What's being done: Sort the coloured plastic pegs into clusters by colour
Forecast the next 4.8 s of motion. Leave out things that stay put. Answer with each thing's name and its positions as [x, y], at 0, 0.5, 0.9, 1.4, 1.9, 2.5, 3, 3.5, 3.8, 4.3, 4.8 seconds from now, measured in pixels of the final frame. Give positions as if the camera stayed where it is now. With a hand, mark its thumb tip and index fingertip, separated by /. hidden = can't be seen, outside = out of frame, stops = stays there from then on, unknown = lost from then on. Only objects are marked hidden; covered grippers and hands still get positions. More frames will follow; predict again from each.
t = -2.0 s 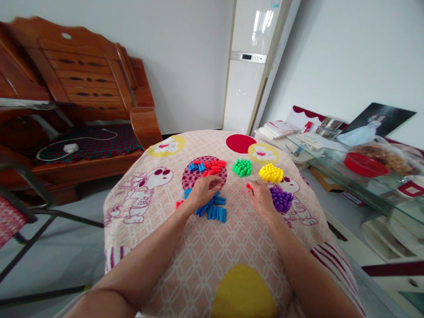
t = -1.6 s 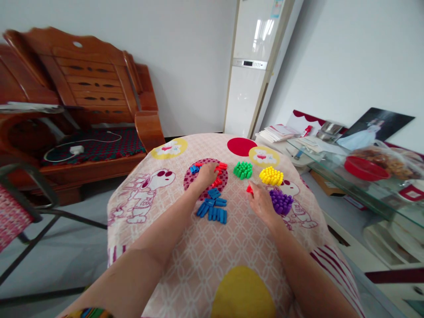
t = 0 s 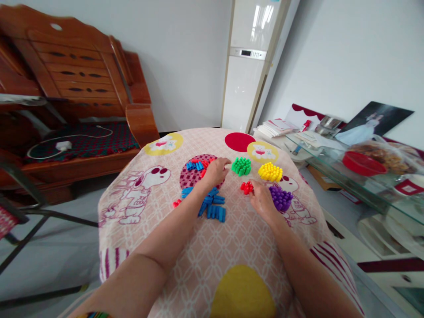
red peg piece: [220, 162] [220, 162] [225, 170] [233, 180] [242, 188] hidden hidden hidden hidden hidden hidden
red peg piece: [214, 179] [214, 179] [214, 179] [214, 179] [214, 179] [214, 179] [217, 176] [234, 183] [234, 185] [236, 188] [229, 184]
left hand: [225, 171]/[230, 165] [201, 167]/[205, 165] [221, 164]/[226, 162] [228, 179]/[236, 177] [238, 187]/[244, 186] [204, 168]/[203, 168] [215, 176]/[219, 173] [229, 185]/[238, 180] [228, 184]/[234, 180] [238, 193]/[240, 185] [229, 190]/[232, 183]

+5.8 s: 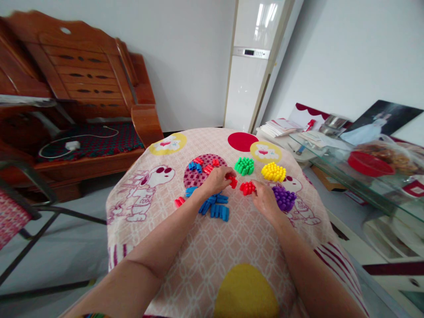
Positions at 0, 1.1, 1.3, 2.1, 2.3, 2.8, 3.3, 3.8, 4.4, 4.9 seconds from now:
red peg piece: [232, 180] [240, 189] [240, 189] hidden hidden hidden hidden hidden hidden hidden
red peg piece: [180, 201] [181, 201] [180, 198] [241, 176] [241, 177] hidden hidden hidden hidden hidden
red peg piece: [209, 170] [209, 170] [209, 170] [209, 170] [209, 170] [218, 172] [226, 174] [235, 176] hidden hidden
left hand: [228, 181]/[235, 178] [182, 204]/[182, 200] [182, 200]/[181, 199] [238, 178]/[242, 176] [240, 179]/[244, 176] [225, 170]/[228, 166] [217, 176]/[219, 174] [232, 176]/[239, 174] [253, 193]/[257, 189] [213, 170]/[213, 165]

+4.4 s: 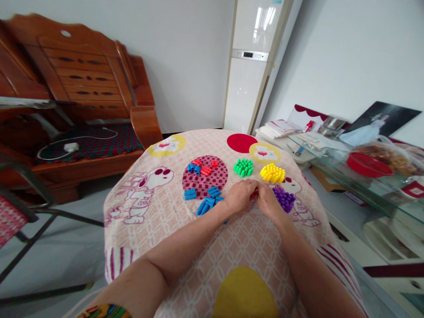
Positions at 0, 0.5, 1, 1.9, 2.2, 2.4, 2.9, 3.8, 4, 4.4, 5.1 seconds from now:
red peg piece: [197, 163] [197, 163] [197, 163] [197, 163] [205, 165] [212, 168] [227, 173] [233, 181] [234, 181] [236, 185] hidden
red peg piece: [215, 163] [215, 163] [215, 163] [215, 163] [215, 163] [215, 163] [215, 163] [215, 163] [215, 163] [219, 170] [229, 185]
left hand: [252, 195]/[256, 190] [212, 171]/[212, 166] [213, 173]/[213, 168] [221, 169]/[223, 162] [202, 165]/[201, 158] [201, 168]/[203, 165] [225, 175]/[226, 175] [232, 187]/[238, 184] [228, 184]/[237, 180] [217, 169]/[220, 165] [228, 183]/[233, 182]

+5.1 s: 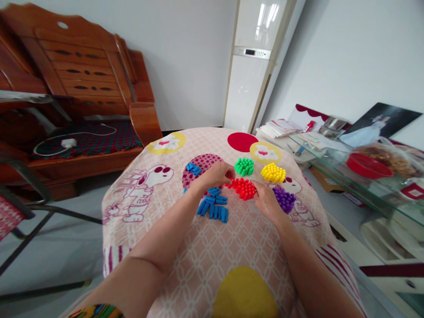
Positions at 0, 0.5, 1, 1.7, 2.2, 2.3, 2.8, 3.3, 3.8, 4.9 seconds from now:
blue peg piece: [193, 169] [193, 169] [193, 169] [193, 169] [193, 169] [198, 168] [206, 185] [199, 188] [199, 188] hidden
blue peg piece: [223, 214] [223, 214] [223, 214] [223, 214] [223, 214] [223, 214] [223, 214] [226, 214] [226, 211] [249, 207]
left hand: [229, 182]/[233, 181] [229, 185]/[234, 184] [231, 192]/[232, 189] [217, 167]/[219, 167] [205, 174]/[208, 163] [201, 171]/[199, 159] [211, 190]/[215, 187] [218, 212]/[225, 206] [226, 215]/[234, 209] [195, 191]/[193, 185]
right hand: [257, 193]/[246, 183] [257, 194]/[247, 182] [257, 193]/[247, 182] [259, 188]/[250, 176] [250, 209]/[251, 216] [250, 209]/[250, 218] [247, 209]/[246, 215] [226, 221]/[222, 208] [234, 216]/[230, 204] [250, 212]/[250, 214]

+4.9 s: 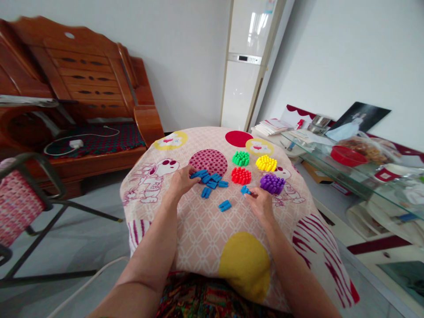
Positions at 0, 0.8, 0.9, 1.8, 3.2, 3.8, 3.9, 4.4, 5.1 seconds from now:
blue peg piece: [197, 175] [244, 186] [251, 185] [247, 192] hidden hidden hidden hidden hidden
left hand: [199, 179]/[197, 174] [244, 189]/[245, 183] [241, 187]/[243, 179] [242, 201]/[246, 195] [233, 187]/[240, 183] [236, 196]/[242, 185] [237, 197]/[242, 187] [235, 192]/[238, 189] [235, 191]/[239, 187]
right hand: [247, 194]/[247, 196] [246, 192]/[244, 186] [250, 189]/[251, 185] [249, 201]/[245, 194] [254, 197]/[249, 189] [253, 198]/[248, 191] [253, 200]/[247, 191] stops

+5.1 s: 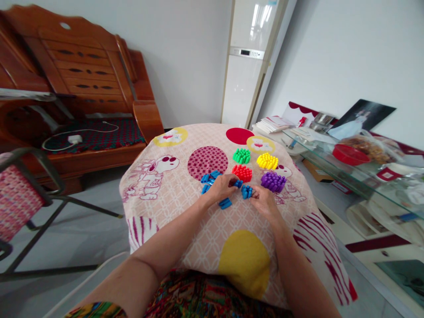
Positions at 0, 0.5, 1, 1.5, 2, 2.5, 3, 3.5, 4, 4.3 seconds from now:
blue peg piece: [215, 174] [215, 174] [217, 174] [239, 188] [241, 190] hidden hidden hidden hidden hidden
blue peg piece: hidden hidden hidden [205, 179] [205, 179] [205, 178] [234, 182] [236, 188] stops
left hand: [235, 189]/[239, 185] [237, 191]/[245, 185] [217, 176]/[219, 172] [237, 191]/[242, 188] [238, 191]/[243, 189] [206, 180]/[205, 178] [233, 188]/[236, 182] [230, 187]/[235, 180] [226, 184]/[230, 179] [226, 185]/[230, 184]

